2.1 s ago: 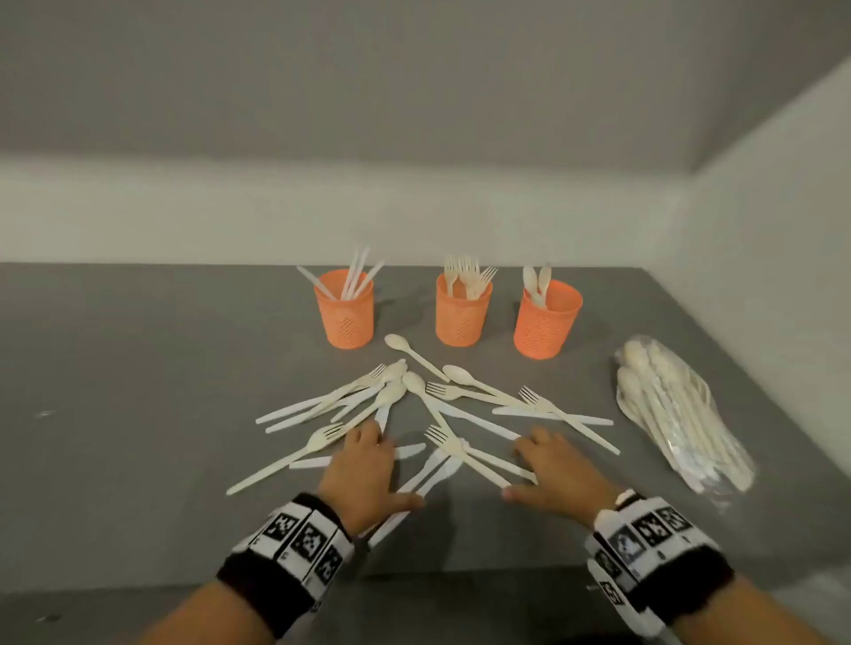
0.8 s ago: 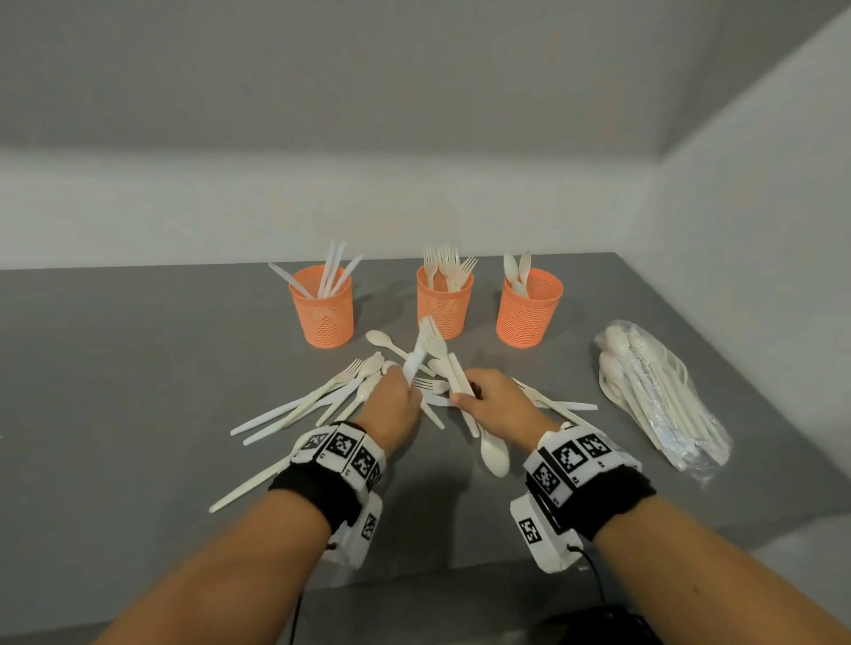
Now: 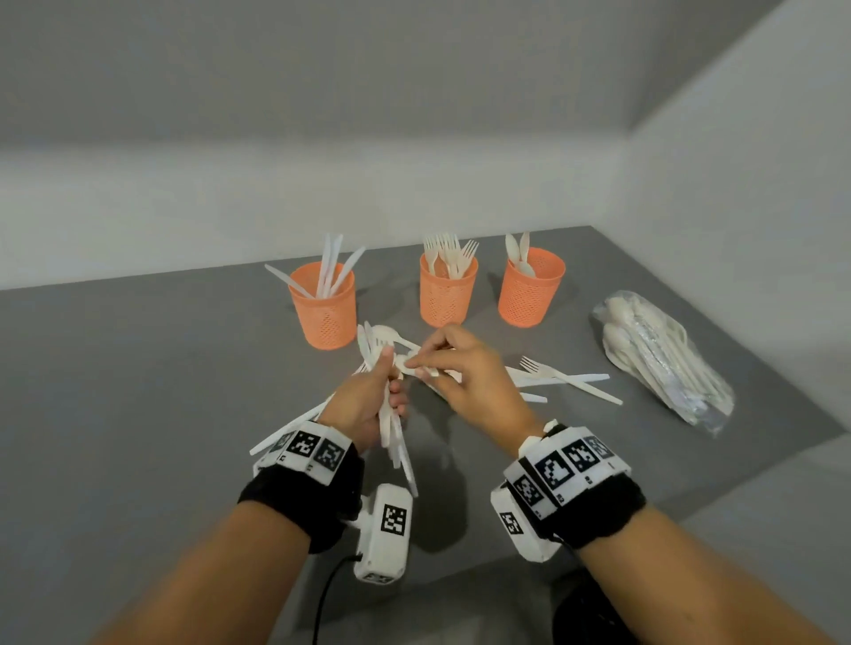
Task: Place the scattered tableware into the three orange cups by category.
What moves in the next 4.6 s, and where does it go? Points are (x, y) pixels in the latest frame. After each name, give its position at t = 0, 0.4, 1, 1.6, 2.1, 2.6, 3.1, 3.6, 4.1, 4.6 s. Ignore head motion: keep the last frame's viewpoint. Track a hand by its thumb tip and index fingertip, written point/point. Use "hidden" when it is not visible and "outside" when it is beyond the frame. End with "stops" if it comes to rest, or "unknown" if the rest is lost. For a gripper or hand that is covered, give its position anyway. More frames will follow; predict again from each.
bunch of mixed white cutlery: (386, 396) (392, 386) (402, 378) (395, 389) (403, 389) (403, 395) (413, 377) (401, 361) (362, 343) (360, 343)
small bunch of white cutlery: (565, 379) (565, 379) (538, 376) (556, 358) (551, 341) (471, 368) (479, 356) (431, 376) hidden hidden
left hand: (389, 339)/(405, 370) (404, 349)/(401, 368) (412, 343)/(415, 357) (400, 351)/(404, 367) (410, 354)/(417, 370) (412, 361)/(419, 376) (439, 347)/(438, 360) (419, 336)/(423, 353) (371, 314)/(386, 318) (373, 320)/(377, 325)
right hand: (426, 372)/(409, 367) (510, 372)/(477, 347) (558, 392)/(542, 375) (573, 383)/(580, 369) (558, 366)/(568, 373) (481, 386)/(491, 368) (469, 358)/(463, 361) (396, 362)/(387, 379) (400, 365)/(394, 341) (432, 353)/(430, 351)

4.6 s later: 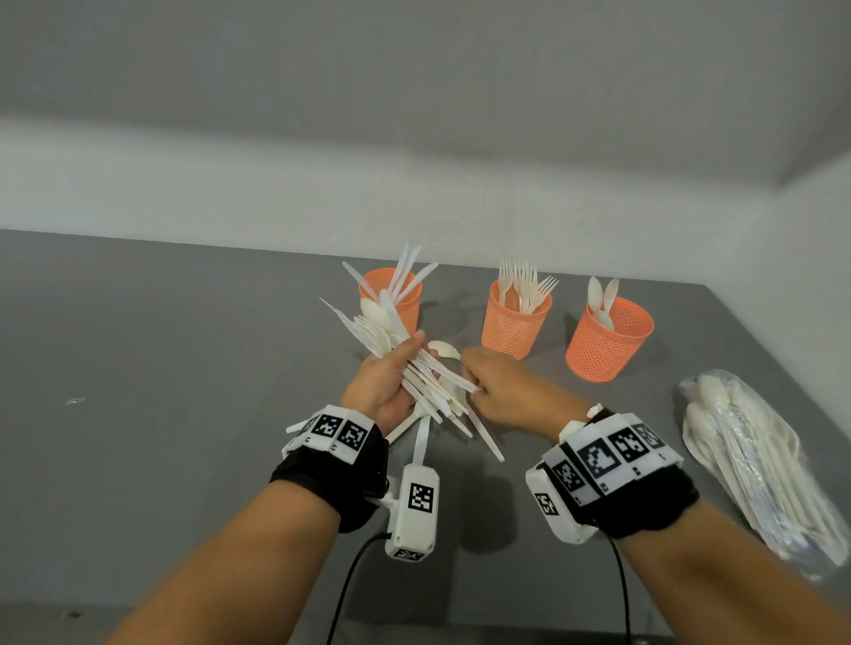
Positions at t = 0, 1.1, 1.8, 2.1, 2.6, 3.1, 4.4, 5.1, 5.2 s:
bunch of mixed white cutlery: (404, 356) (417, 359) (356, 342) (336, 330) (344, 329) (365, 325) (405, 352) (435, 360) (435, 361)
bunch of white plastic knives: hidden (474, 297) (486, 219) (445, 224) (413, 232) hidden (397, 268) stops
left hand: (423, 336)/(426, 343) (431, 373)/(428, 357) (363, 361)/(359, 354) (341, 350)/(342, 340) (366, 322)/(367, 318) (395, 325)/(392, 327) (429, 350)/(446, 332) (465, 354)/(459, 335) (463, 353)/(460, 335)
right hand: (473, 385)/(468, 383) (439, 268)/(446, 286) (468, 212)/(464, 220) (430, 211)/(429, 227) (395, 198)/(395, 212) (350, 250)/(354, 267) (412, 331)/(409, 342) (500, 291)/(491, 292) (493, 295)/(482, 295)

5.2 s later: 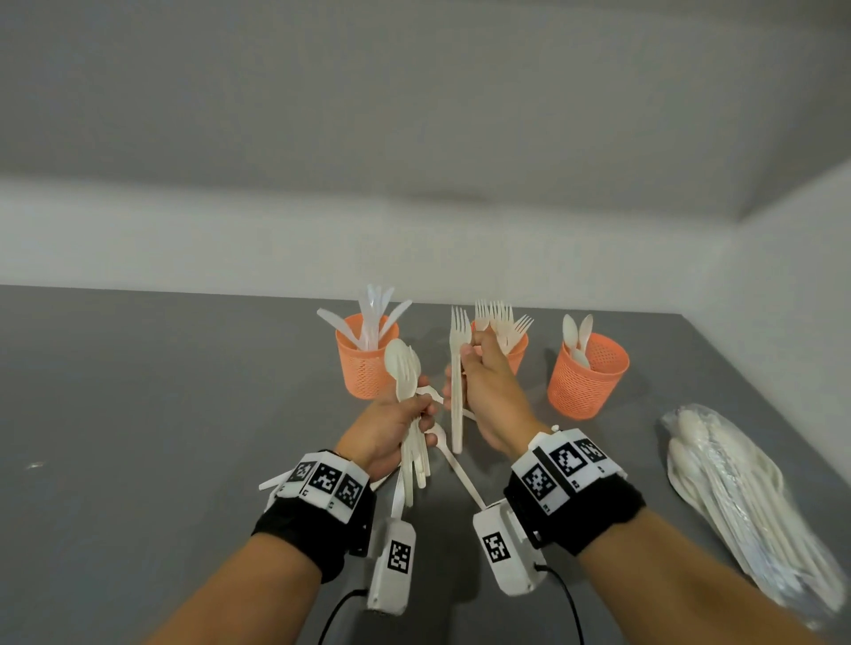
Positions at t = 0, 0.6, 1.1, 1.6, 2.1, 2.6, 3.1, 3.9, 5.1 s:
bunch of mixed white cutlery: (410, 410) (407, 405) (424, 403) (434, 381) (427, 381) (471, 372) (522, 360) (590, 344) (590, 344)
bunch of white plastic forks: (457, 370) (466, 387) (465, 383) (461, 374) (508, 315) (496, 327) stops
bunch of white spoons and forks: (368, 455) (368, 455) (368, 455) (368, 455) (368, 455) (368, 455) (368, 455) (368, 455) (395, 439)
few white plastic knives: hidden hidden hidden hidden hidden hidden (395, 505) (395, 505) (455, 429)
left hand: (437, 400)/(435, 382) (423, 374)/(432, 384) (433, 401)/(458, 384) (448, 379)/(466, 380) (442, 385)/(454, 369) (493, 396)/(502, 378) unknown
right hand: (465, 342)/(454, 342) (455, 344)/(449, 375) (423, 373)/(428, 381) (466, 326)/(452, 334) (511, 280)/(511, 277) (452, 348)/(455, 342) unknown

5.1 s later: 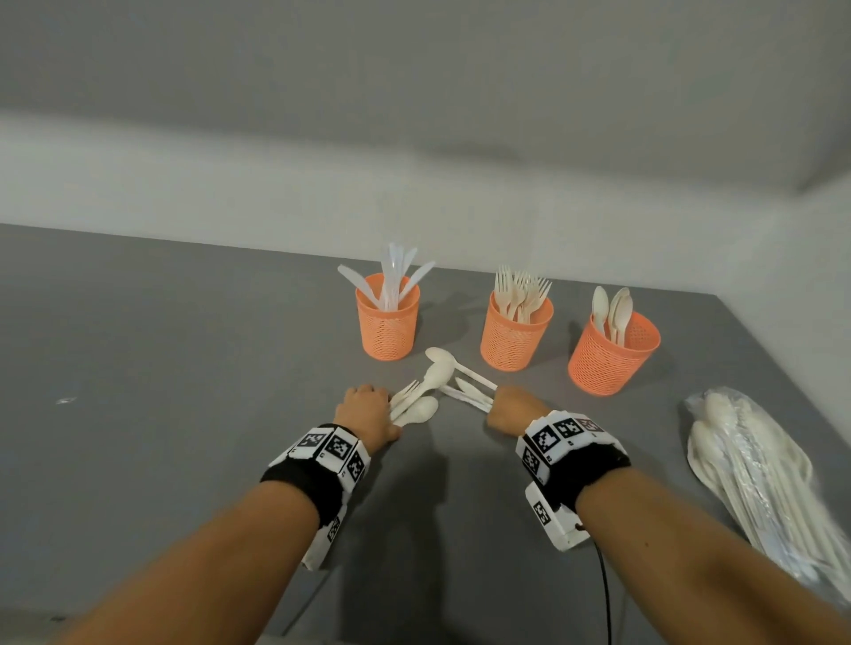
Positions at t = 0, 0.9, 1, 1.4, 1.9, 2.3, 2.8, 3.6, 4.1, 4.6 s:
bunch of white spoons and forks: (410, 400) (407, 391) (400, 365) (404, 350) (396, 347) (404, 355) (400, 345) (341, 326) (319, 312) (346, 336)
few white plastic knives: (471, 395) (472, 389) (471, 390) (468, 384) (461, 379) (460, 373) (462, 366) (471, 384) (470, 380) (424, 231)
left hand: (400, 423)/(388, 400) (386, 419)/(381, 407) (400, 397)/(398, 398) (452, 360)/(443, 371) (435, 353)/(436, 363) (443, 357)/(443, 370) (444, 343)/(447, 351) (359, 303)/(368, 307) (343, 300)/(355, 302) (368, 337)/(380, 336)
right hand: (496, 417)/(495, 418) (494, 414)/(494, 402) (491, 417)/(490, 414) (434, 383)/(420, 388) (432, 368)/(419, 373) (441, 353)/(433, 395) (442, 353)/(431, 384) (449, 380)/(438, 390) (444, 378)/(439, 384) (408, 228)/(404, 224)

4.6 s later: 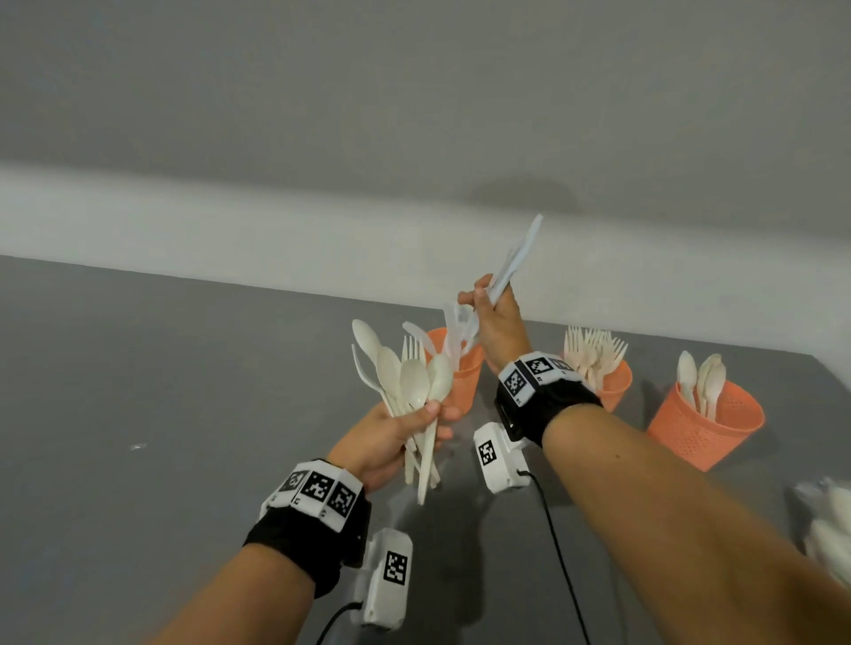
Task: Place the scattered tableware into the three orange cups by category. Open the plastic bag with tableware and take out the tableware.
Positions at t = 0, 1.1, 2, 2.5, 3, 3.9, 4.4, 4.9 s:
bunch of white spoons and forks: (412, 399) (493, 422) (535, 426) (606, 440) (654, 417) (718, 387) stops
few white plastic knives: (495, 290) (455, 333) stops
few white plastic forks: hidden (504, 347) (590, 355) stops
left hand: (437, 404)/(451, 404) (514, 424)/(519, 422) (555, 440)/(569, 437) (626, 468)/(642, 474) unknown
right hand: (479, 287)/(475, 284) (474, 368)/(491, 361) (617, 308)/(640, 285) (579, 406)/(559, 424) unknown

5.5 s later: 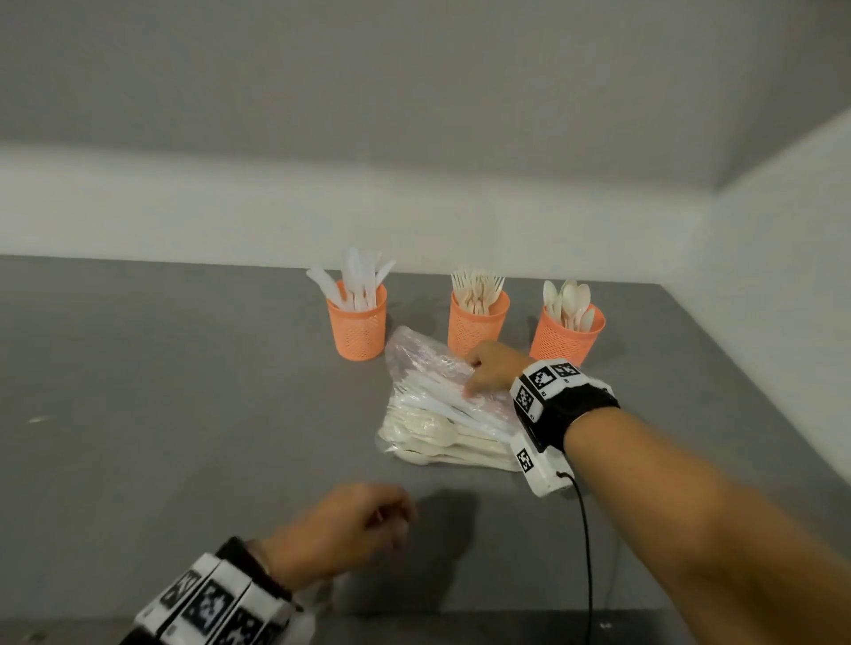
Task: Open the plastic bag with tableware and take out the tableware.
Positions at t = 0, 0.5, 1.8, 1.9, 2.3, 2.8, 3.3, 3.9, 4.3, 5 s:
clear plastic bag of cutlery: hidden (473, 433) (466, 423) (466, 421) (473, 406) (466, 400) (468, 412) (442, 414) (439, 412) (430, 415)

